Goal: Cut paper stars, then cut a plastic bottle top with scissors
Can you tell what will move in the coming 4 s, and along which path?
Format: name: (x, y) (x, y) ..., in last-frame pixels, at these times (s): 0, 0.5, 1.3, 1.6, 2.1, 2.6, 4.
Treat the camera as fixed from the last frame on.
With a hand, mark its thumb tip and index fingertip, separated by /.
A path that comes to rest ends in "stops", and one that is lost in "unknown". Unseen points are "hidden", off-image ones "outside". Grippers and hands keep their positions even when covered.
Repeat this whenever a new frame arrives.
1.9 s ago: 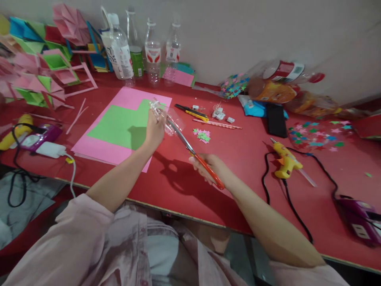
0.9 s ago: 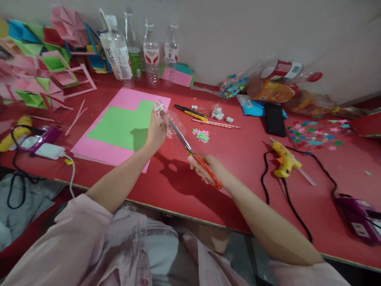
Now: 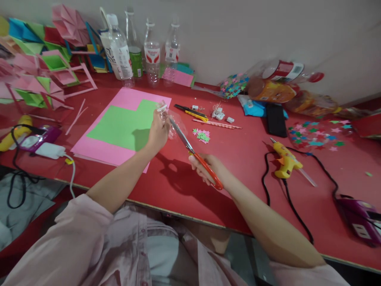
clear plastic bottle top: (172, 122) (174, 123) (175, 124) (175, 123) (174, 123) hidden (184, 140)
left hand: (170, 116)/(167, 114) (172, 120)/(170, 112) (172, 124)/(171, 111) stops
right hand: (184, 155)/(195, 166) (184, 155)/(196, 167) (185, 155)/(196, 166) (185, 155)/(197, 166) (184, 154)/(195, 166) (187, 153)/(196, 163) (193, 151)/(199, 154)

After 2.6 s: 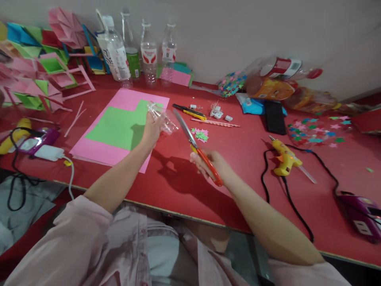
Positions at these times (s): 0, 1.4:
right hand: (185, 152)/(194, 162) (191, 151)/(197, 153)

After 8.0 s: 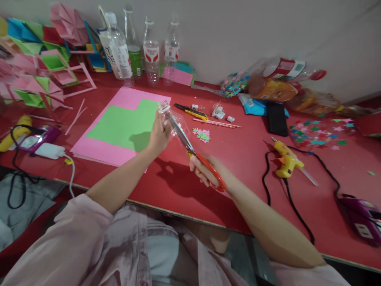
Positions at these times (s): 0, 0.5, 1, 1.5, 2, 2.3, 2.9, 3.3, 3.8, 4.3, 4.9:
red and yellow scissors: (193, 153) (194, 153) (195, 152) (196, 152) (196, 151) (204, 143) (206, 140) (204, 143) (204, 144) (205, 143) (195, 154)
clear plastic bottle top: hidden (173, 121) (172, 122) (172, 122) (173, 121) (172, 121) (188, 136) (189, 136) (188, 137) (175, 127) (162, 119)
right hand: (186, 154)/(192, 169) (183, 156)/(195, 169) (186, 154)/(195, 168) (186, 154)/(199, 168) (186, 154)/(196, 168) (191, 148)/(200, 159) (198, 149)/(203, 153) (198, 151)/(208, 154) (197, 153)/(204, 155) (194, 150)/(205, 157) (186, 162)/(199, 169)

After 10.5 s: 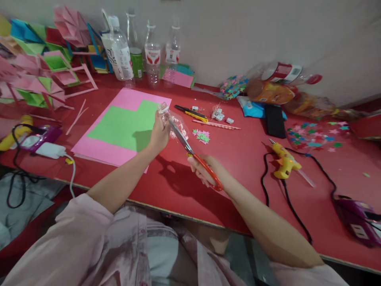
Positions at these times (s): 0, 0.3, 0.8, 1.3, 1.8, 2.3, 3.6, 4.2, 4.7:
red and yellow scissors: (192, 153) (192, 153) (192, 153) (193, 152) (194, 152) (193, 152) (201, 144) (206, 141) (205, 142)
clear plastic bottle top: (173, 124) (173, 123) (173, 123) (174, 123) (173, 124) (174, 124) hidden (191, 138) (190, 138)
right hand: (182, 157)/(194, 168) (183, 156)/(193, 168) (183, 156)/(195, 168) (186, 154)/(193, 168) (184, 154)/(195, 168) (186, 152)/(193, 168) (192, 147)/(198, 161) (199, 151)/(205, 154) (196, 149)/(207, 155)

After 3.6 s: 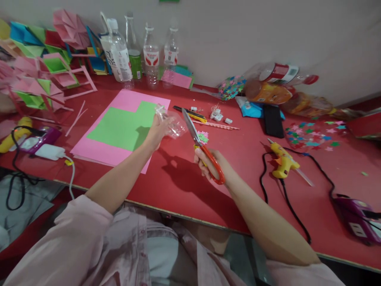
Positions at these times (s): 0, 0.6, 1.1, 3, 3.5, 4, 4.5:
red and yellow scissors: (199, 144) (204, 142) (204, 143) (190, 156) stops
clear plastic bottle top: hidden (189, 138) (188, 139) (163, 119) stops
right hand: (191, 147)/(197, 161) (197, 151)/(204, 154) (195, 150)/(205, 155) (182, 165)/(194, 171) stops

